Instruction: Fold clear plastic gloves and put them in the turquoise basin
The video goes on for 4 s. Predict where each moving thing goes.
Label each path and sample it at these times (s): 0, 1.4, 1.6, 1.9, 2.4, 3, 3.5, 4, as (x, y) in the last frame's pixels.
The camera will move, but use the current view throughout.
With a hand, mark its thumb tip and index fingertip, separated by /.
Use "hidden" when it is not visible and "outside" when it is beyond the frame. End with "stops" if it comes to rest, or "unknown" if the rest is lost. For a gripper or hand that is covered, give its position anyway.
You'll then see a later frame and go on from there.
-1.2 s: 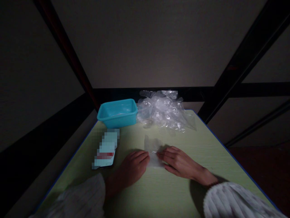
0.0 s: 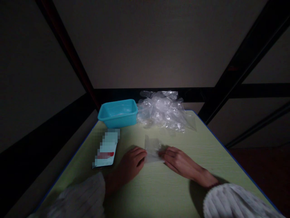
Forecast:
left hand: (142, 158)/(148, 156) (145, 149)/(145, 137) (145, 148)/(145, 136) (145, 147)/(146, 136) (147, 146)/(148, 136) (153, 153)/(157, 141) (157, 163)/(157, 141) (157, 162)/(157, 143)
right hand: (162, 160)/(161, 163) (162, 144)/(165, 151) (162, 144)/(163, 150) (164, 146)/(161, 147) (157, 154)/(153, 147) (152, 166)/(150, 147) (153, 171)/(150, 147) (156, 173)/(152, 147)

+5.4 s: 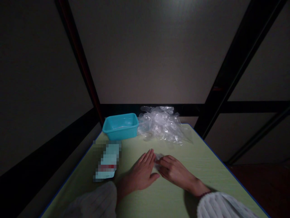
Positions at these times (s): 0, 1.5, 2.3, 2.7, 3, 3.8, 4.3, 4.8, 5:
folded clear plastic glove: (157, 162) (156, 162) (156, 164) (156, 165) (158, 163) (160, 169) (157, 163) (156, 165) (156, 166)
left hand: (157, 176)/(156, 157) (154, 170)/(157, 158) unknown
right hand: (158, 169)/(160, 172) (156, 166)/(156, 167) (166, 149)/(164, 142) (158, 156)/(159, 146) (161, 155)/(161, 146) (160, 158)/(160, 148) (159, 163)/(159, 156) (157, 166)/(158, 164) (158, 167)/(158, 164)

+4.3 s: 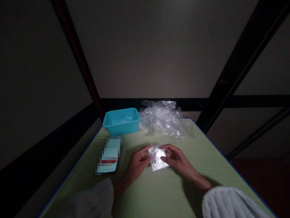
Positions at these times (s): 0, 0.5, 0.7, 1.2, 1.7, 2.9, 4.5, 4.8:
turquoise plastic basin: (121, 121) (121, 121) (121, 121) (121, 121) (121, 121) (121, 121) (123, 118) (127, 118)
left hand: (153, 159)/(153, 146) (153, 157)/(152, 143) (153, 157)/(153, 146) (153, 157)/(152, 144) (149, 151)/(148, 144) (128, 132)/(126, 130) (124, 128)/(123, 125) (125, 130)/(125, 125)
right hand: (160, 158)/(160, 151) (159, 161)/(160, 158) (159, 162)/(159, 159) (159, 161)/(157, 153) stops

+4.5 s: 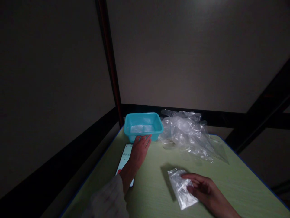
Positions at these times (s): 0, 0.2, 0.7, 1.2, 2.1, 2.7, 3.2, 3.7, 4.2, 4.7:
folded clear plastic glove: (183, 188) (185, 188) (216, 185) (218, 178) (175, 149) (167, 154) (166, 159) (166, 159) (168, 158) (156, 139)
turquoise plastic basin: (143, 127) (148, 127) (162, 143) (174, 157) hidden hidden (179, 164) (179, 163) (178, 164) (161, 138)
left hand: (143, 137)/(142, 134) (145, 140)/(145, 135) (156, 165)/(155, 151) (173, 192)/(165, 160) unknown
right hand: (185, 186)/(179, 180) (188, 186)/(182, 179) (221, 182)/(213, 172) (221, 175)/(212, 165) (183, 150)/(179, 151) (171, 150)/(166, 151) (171, 166)/(167, 160) (175, 159)/(167, 160) (177, 144)/(169, 143) (193, 136)/(189, 131)

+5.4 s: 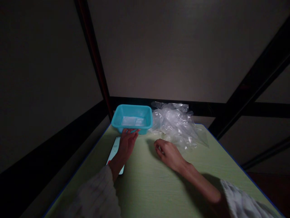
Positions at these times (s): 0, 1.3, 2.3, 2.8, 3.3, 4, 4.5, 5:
turquoise plastic basin: (132, 119) (129, 124) stops
clear plastic glove: hidden (178, 144) (178, 144) (178, 144) (178, 146) (170, 142) (171, 148) (170, 152)
left hand: (135, 133)/(130, 129) (128, 124)/(125, 131) unknown
right hand: (159, 149)/(155, 150) (145, 166)/(142, 168) (154, 172)/(151, 174) (218, 168)/(214, 168) (195, 146)/(190, 141) (178, 156)/(169, 150) (183, 154)/(180, 155) (182, 155)/(178, 156)

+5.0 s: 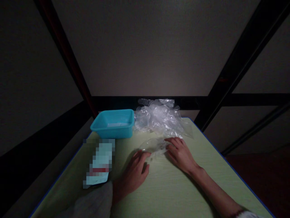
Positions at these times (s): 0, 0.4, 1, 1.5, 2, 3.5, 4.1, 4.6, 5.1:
clear plastic glove: (156, 148) (155, 148) (153, 167) (159, 175) (160, 180) (160, 163) (158, 166) (157, 168) (156, 162)
left hand: (145, 165)/(152, 156) (142, 150)/(142, 146) (147, 156)/(146, 147) (150, 157)/(153, 151) (149, 157)/(152, 155) (134, 155)/(134, 136) (147, 171)/(151, 158) (149, 177)/(155, 159) (149, 173)/(153, 157)
right hand: (168, 150)/(165, 151) (169, 151)/(169, 154) (157, 172)/(152, 165) (161, 152)/(161, 141) (163, 161)/(161, 151) (181, 144)/(177, 136) (160, 166)/(157, 150) (162, 162)/(155, 151) (161, 182)/(157, 176)

